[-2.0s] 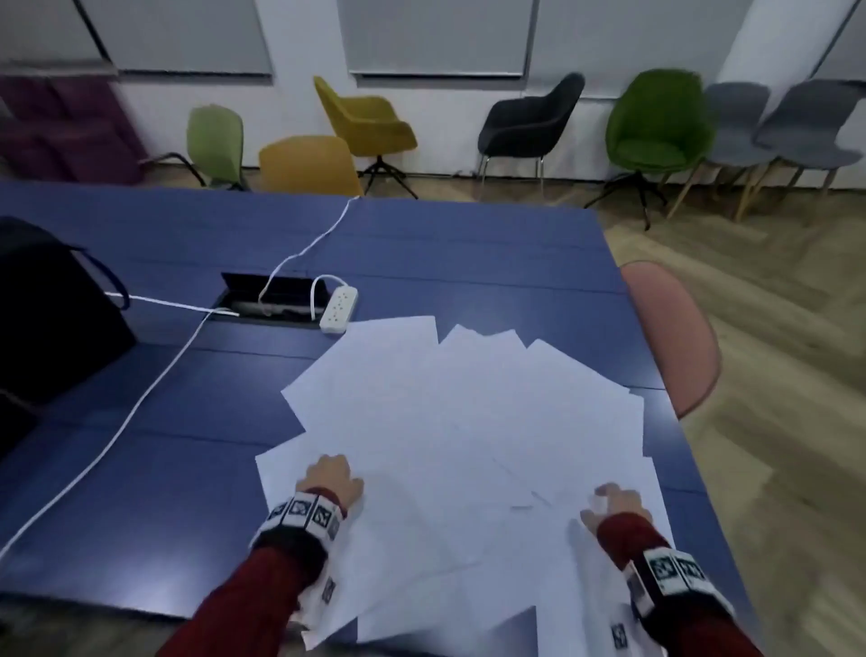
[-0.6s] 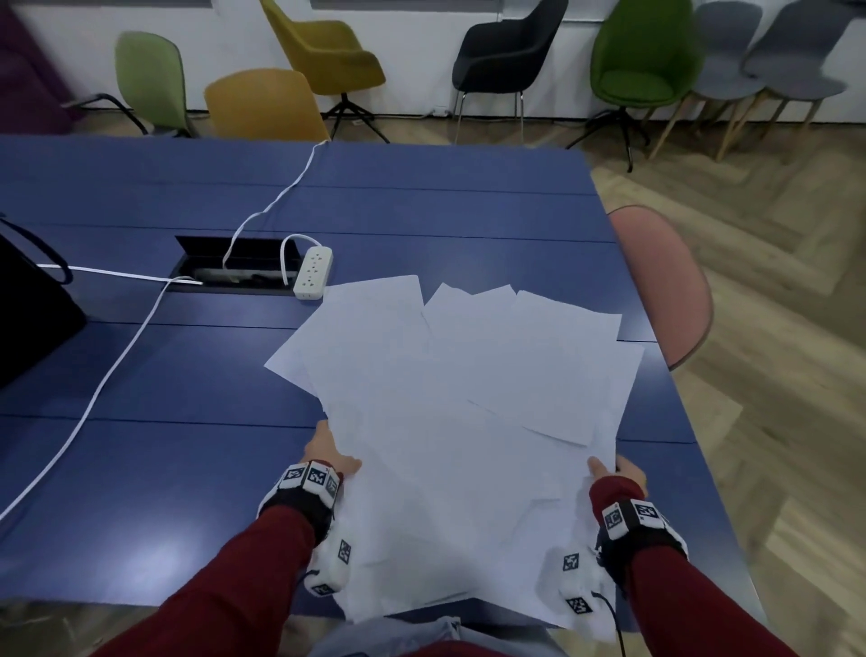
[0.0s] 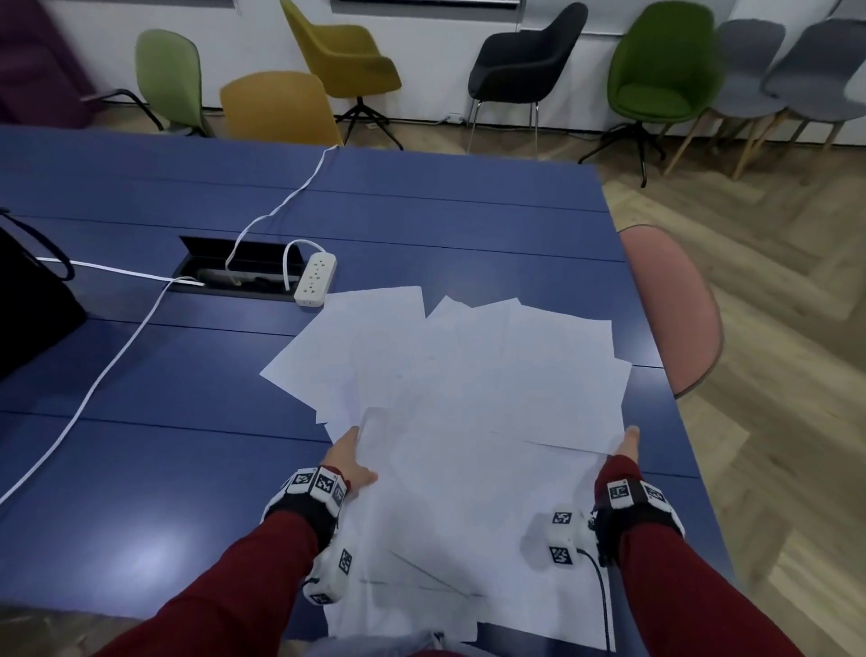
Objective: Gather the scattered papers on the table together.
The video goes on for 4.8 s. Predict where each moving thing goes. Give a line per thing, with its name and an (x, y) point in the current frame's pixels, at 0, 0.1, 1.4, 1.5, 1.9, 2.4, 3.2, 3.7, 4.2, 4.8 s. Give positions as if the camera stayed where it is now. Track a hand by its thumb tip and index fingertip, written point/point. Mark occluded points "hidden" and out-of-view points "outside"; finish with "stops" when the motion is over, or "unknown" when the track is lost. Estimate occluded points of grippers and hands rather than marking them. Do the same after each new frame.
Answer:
left hand: (375, 476)/(367, 445) (376, 472)/(365, 444) (358, 422)/(343, 427) (342, 425)/(301, 420) (370, 446)/(356, 409) (369, 432)/(337, 435) (338, 428)/(331, 442) (355, 468)/(352, 454) (387, 425)/(343, 431) (409, 428)/(395, 428)
right hand: (634, 424)/(613, 452) (607, 425)/(610, 463) (544, 459)/(584, 463) (551, 459)/(591, 464) (588, 464)/(592, 464) (568, 461)/(569, 462) (576, 474)/(606, 462) (554, 471)/(578, 473) (550, 465)/(575, 469) (536, 464)/(566, 461)

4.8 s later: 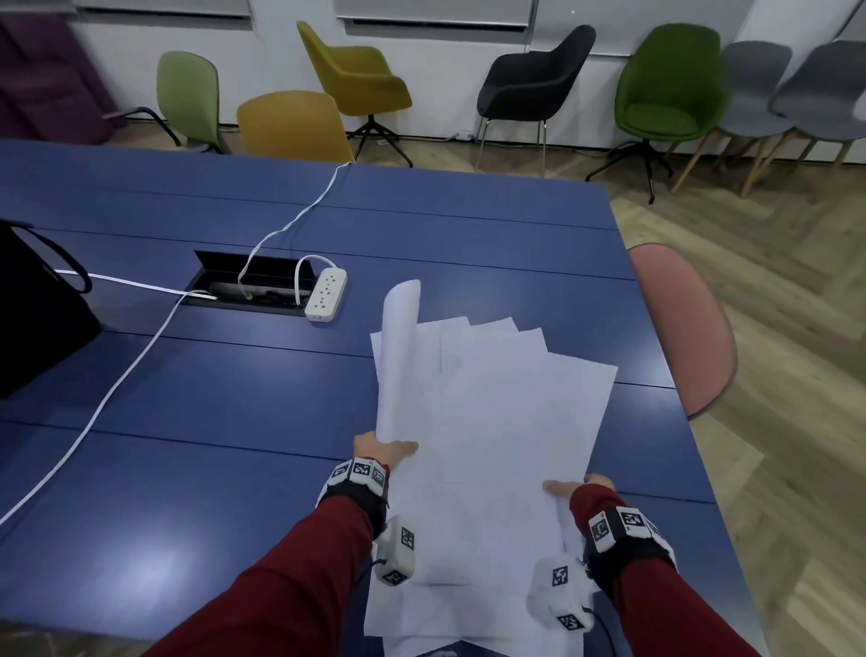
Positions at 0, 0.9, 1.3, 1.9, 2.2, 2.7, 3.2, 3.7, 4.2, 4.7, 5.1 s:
stack of white paper sheets: (482, 471) (474, 471) (473, 461) (477, 471) (469, 470) (461, 477) (465, 482) (455, 484) (450, 478) (449, 467) (403, 472)
left hand: (418, 446)/(403, 446) (373, 448)/(362, 441) (375, 455)/(365, 446) (415, 436)/(403, 420) (410, 426)/(400, 444) (399, 475)/(386, 465) (402, 464)/(385, 461) (400, 465)/(383, 462) (393, 479)/(378, 478) (381, 464)/(373, 450) (313, 483)/(313, 474)
right hand: (547, 485)/(577, 483) (565, 490)/(568, 474) (554, 502)/(564, 486) (528, 479)/(552, 480) (530, 480)/(547, 477) (518, 500)/(538, 496) (572, 492)/(573, 500) (520, 544)/(525, 547) (541, 487)/(571, 478) (529, 497)/(532, 483) (525, 473)/(520, 435)

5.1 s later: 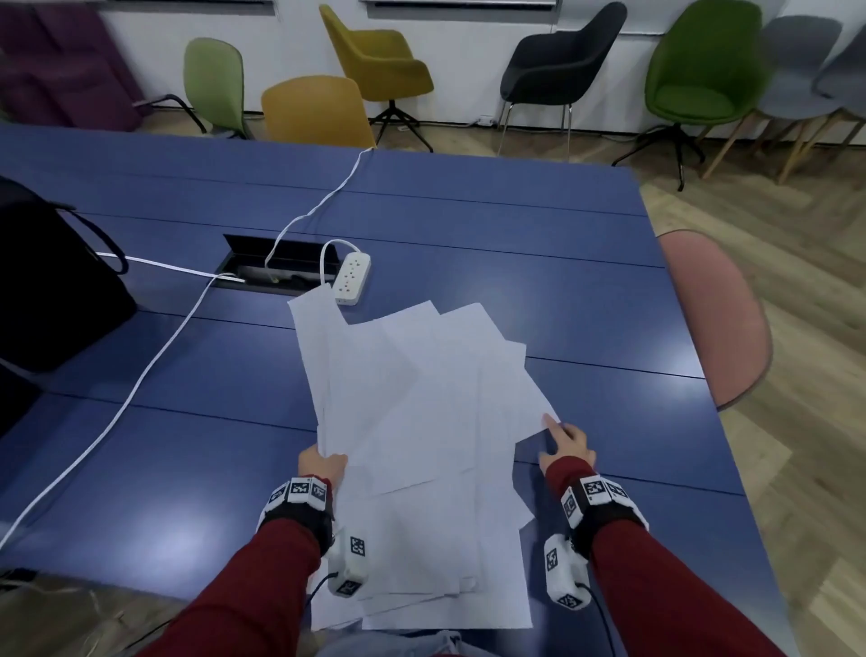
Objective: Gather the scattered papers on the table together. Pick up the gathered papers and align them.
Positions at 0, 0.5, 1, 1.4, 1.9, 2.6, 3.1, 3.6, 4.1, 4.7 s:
stack of white paper sheets: (426, 454) (420, 460) (427, 464) (436, 461) (451, 467) (474, 415) (501, 171) (495, 281) (487, 270) (486, 271)
left hand: (339, 461)/(339, 453) (354, 458)/(340, 453) (330, 442)/(327, 443) (333, 420)/(329, 439) (357, 405)/(358, 421) (409, 411)/(402, 404) (434, 268)/(410, 255) (443, 339)/(435, 324) (443, 322)/(420, 316) (445, 335)/(437, 318)
right hand: (547, 459)/(543, 421) (520, 444)/(533, 435) (546, 488)/(525, 472) (535, 419)/(526, 439) (524, 488)/(545, 481) (534, 454)/(554, 436) (583, 292)/(620, 286) (560, 352)/(581, 341) (555, 336)/(569, 315) (557, 289)/(584, 256)

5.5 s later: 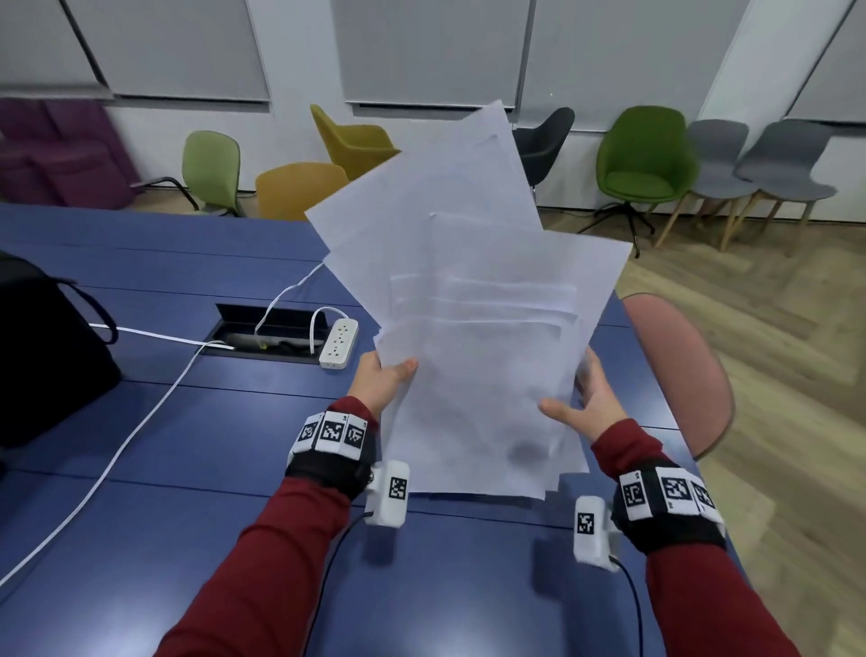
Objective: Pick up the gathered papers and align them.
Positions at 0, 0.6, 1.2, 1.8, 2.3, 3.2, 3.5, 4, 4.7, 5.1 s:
stack of white paper sheets: (471, 325) (460, 338) (481, 281) (484, 332) (485, 377) (479, 412) (475, 418) (475, 419) (479, 418) (484, 413)
left hand: (413, 361)/(412, 345) (401, 382)/(401, 369) (416, 349)/(417, 332) (408, 296)/(411, 312) (354, 275)/(381, 285) (437, 353)/(432, 365) (400, 413)/(435, 375) (405, 385)/(431, 351) (409, 358)/(420, 326) (406, 345)/(426, 358)
right hand: (538, 401)/(571, 344) (575, 382)/(569, 377) (542, 375)/(549, 360) (533, 383)/(543, 374) (521, 411)/(528, 389) (527, 351)/(540, 353) (538, 347)/(547, 368) (536, 357)/(543, 377) (527, 392)/(532, 380) (519, 402)/(537, 369)

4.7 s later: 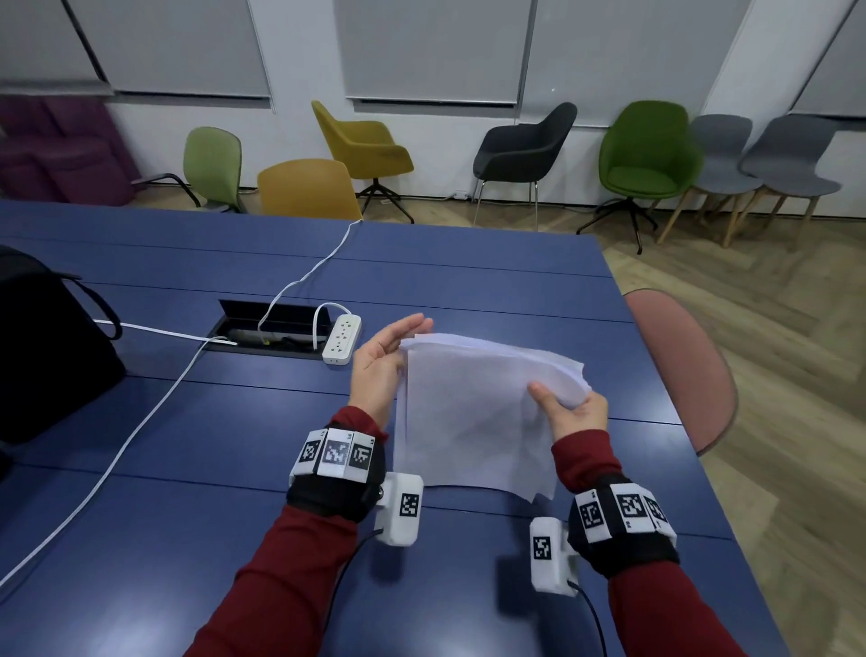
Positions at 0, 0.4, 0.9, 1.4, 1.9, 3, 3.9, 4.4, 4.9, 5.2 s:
stack of white paper sheets: (483, 412) (488, 407) (496, 403) (486, 405) (496, 364) (480, 436) (485, 433) (486, 414) (487, 428) (485, 426)
left hand: (413, 352)/(424, 320) (411, 339)/(430, 353) (468, 353)/(461, 356) (448, 384)/(451, 376) (386, 351)/(378, 343) (426, 388)/(398, 391) (462, 390)/(451, 388) (431, 381)/(428, 360) (442, 395)/(446, 391) (421, 356)/(457, 373)
right hand: (531, 386)/(536, 375) (523, 396)/(541, 364) (540, 384)/(543, 384) (537, 396)/(541, 389) (584, 362)/(581, 364) (540, 420)/(544, 418) (508, 400)/(514, 411) (536, 395)/(540, 390) (540, 381)/(536, 399) (536, 382)/(523, 380)

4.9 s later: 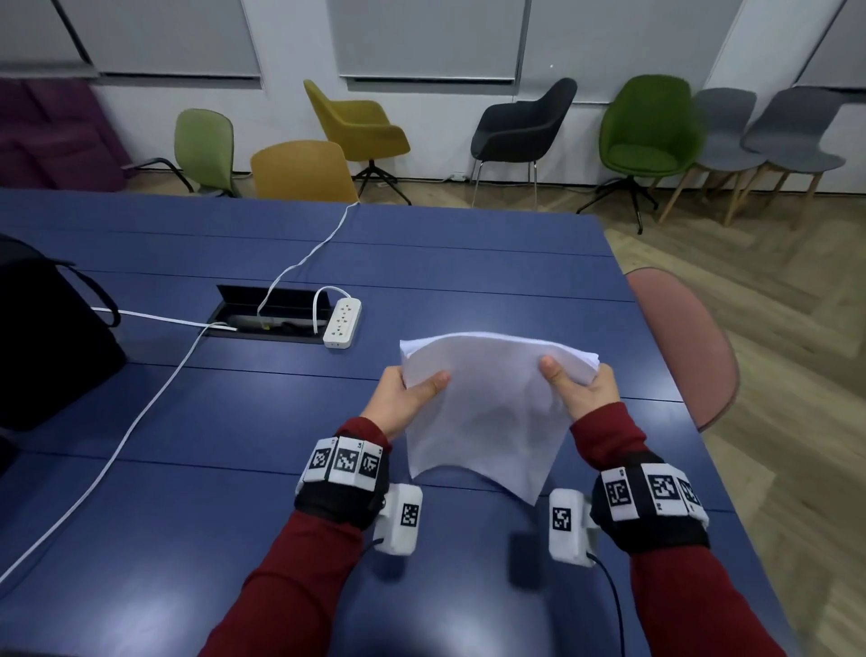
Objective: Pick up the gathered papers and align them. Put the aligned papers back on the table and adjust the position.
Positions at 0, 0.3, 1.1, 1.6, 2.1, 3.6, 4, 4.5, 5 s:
stack of white paper sheets: (491, 406) (489, 404) (496, 429) (472, 471) (468, 469) (490, 397) (491, 407) (471, 468) (467, 467)
left hand: (446, 375)/(449, 371) (425, 335)/(461, 353) (429, 461)/(435, 452) (411, 491)/(414, 494) (427, 494)/(420, 491) (434, 330)/(406, 367) (456, 403)/(447, 395) (437, 452)/(427, 450) (410, 501)/(414, 492)
right hand: (544, 359)/(540, 378) (540, 360)/(527, 358) (551, 361)/(551, 358) (526, 498)/(528, 494) (535, 509)/(528, 464) (536, 363)/(538, 393) (544, 352)/(542, 358) (521, 489)/(523, 488) (513, 486)/(518, 487)

